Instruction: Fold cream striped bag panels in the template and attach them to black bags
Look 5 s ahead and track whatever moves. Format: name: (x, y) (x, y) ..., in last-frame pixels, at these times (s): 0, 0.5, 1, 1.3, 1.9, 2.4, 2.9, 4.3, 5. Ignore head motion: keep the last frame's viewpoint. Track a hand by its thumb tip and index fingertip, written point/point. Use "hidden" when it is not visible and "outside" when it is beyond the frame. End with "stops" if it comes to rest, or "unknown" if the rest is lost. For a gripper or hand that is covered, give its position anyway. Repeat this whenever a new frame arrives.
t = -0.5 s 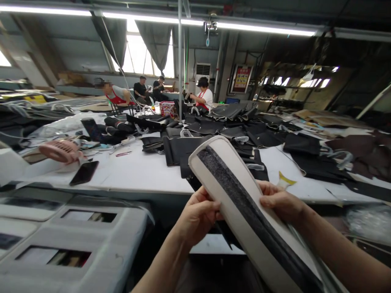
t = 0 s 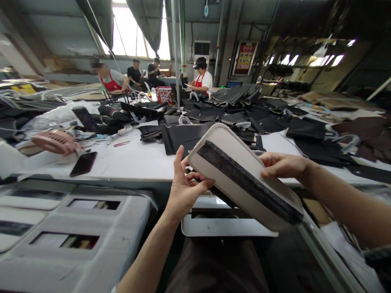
cream panel with black stripe: (244, 179) (241, 189) (243, 197) (238, 202) (230, 212) (229, 210) (228, 209) (232, 212) (234, 211)
black bag with cream lining: (227, 220) (227, 220) (227, 220) (227, 220) (225, 213) (227, 213) (228, 213) (231, 215) (233, 213)
left hand: (215, 183)/(183, 148) (211, 202)/(198, 177) (212, 224)/(210, 195) (201, 221)/(206, 204) (183, 218)/(181, 210) (186, 227)/(181, 211) (189, 225)/(180, 212) (186, 208)/(182, 213) (187, 205)/(183, 213)
right hand: (265, 177)/(252, 178) (256, 180)/(247, 184) (250, 186)/(245, 191) (243, 189)/(240, 193) (228, 204)/(227, 205) (227, 198)/(224, 195) (216, 209)/(205, 203) (205, 232)/(194, 205) (205, 230)/(195, 203)

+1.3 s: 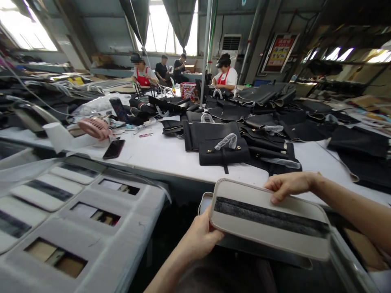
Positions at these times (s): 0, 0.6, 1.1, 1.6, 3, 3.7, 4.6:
cream panel with black stripe: (269, 219) (254, 226) (252, 223) (251, 222) (254, 226) stops
black bag with cream lining: (257, 240) (248, 227) (250, 227) (251, 228) (254, 230) (257, 227) (258, 227)
left hand: (221, 230)/(229, 212) (201, 221)/(198, 211) (203, 231)/(198, 212) (205, 229)/(197, 213) (203, 210)/(198, 215) (205, 208)/(200, 214) (206, 213)/(207, 216)
right hand: (275, 205)/(269, 208) (251, 216)/(248, 216) (248, 209)/(245, 205) (237, 220)/(225, 210) (221, 241)/(213, 210) stops

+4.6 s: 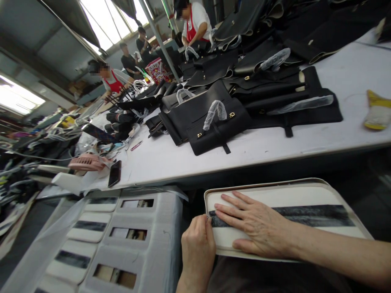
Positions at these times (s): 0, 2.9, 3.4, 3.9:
cream panel with black stripe: (280, 218) hidden hidden (239, 222)
black bag with cream lining: (280, 224) hidden hidden (237, 223)

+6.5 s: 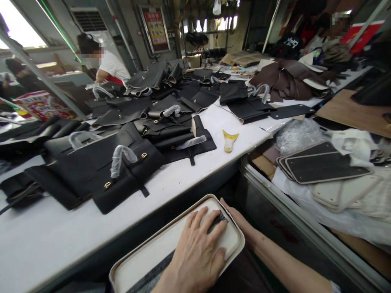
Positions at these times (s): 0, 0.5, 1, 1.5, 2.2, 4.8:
cream panel with black stripe: (177, 256) (172, 258) (172, 253) (169, 262) (171, 263) (194, 231)
black bag with cream lining: (178, 260) (173, 264) (172, 257) (169, 266) (171, 270) (184, 221)
left hand: (227, 251)/(231, 224) (227, 251)/(227, 225) (226, 253)/(227, 225) (218, 244)/(219, 220) (217, 246)/(223, 224) (193, 219)/(198, 204)
right hand: (224, 199)/(213, 213) (228, 221)/(224, 211) (228, 222)/(221, 212) (226, 228)/(218, 223) (221, 218)/(227, 216) unknown

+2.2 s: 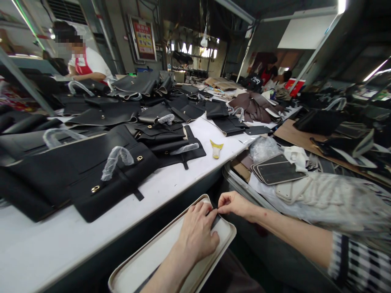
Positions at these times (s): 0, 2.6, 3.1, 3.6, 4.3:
cream panel with black stripe: (176, 256) (195, 224) (194, 226) (185, 238) (185, 253)
black bag with cream lining: (177, 262) (185, 217) (184, 219) (178, 228) (182, 251)
left hand: (218, 232)/(220, 214) (192, 215)/(196, 201) (193, 217)/(197, 204) (196, 222)/(198, 203) (147, 251)/(149, 244)

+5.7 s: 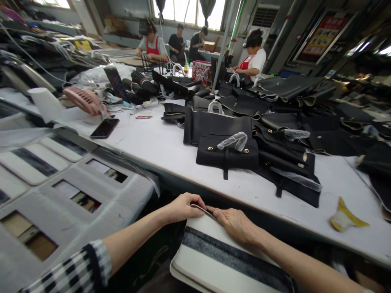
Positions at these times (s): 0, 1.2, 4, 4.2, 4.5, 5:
cream panel with black stripe: (232, 259) (236, 254) (239, 262) (228, 255) (242, 266) (242, 262)
black bag with cream lining: (231, 259) (236, 258) (233, 278) (221, 269) (235, 283) (235, 283)
left hand: (203, 214)/(205, 211) (207, 215)/(205, 209) outside outside outside outside
right hand: (215, 211)/(206, 207) (238, 225)/(226, 215) unknown

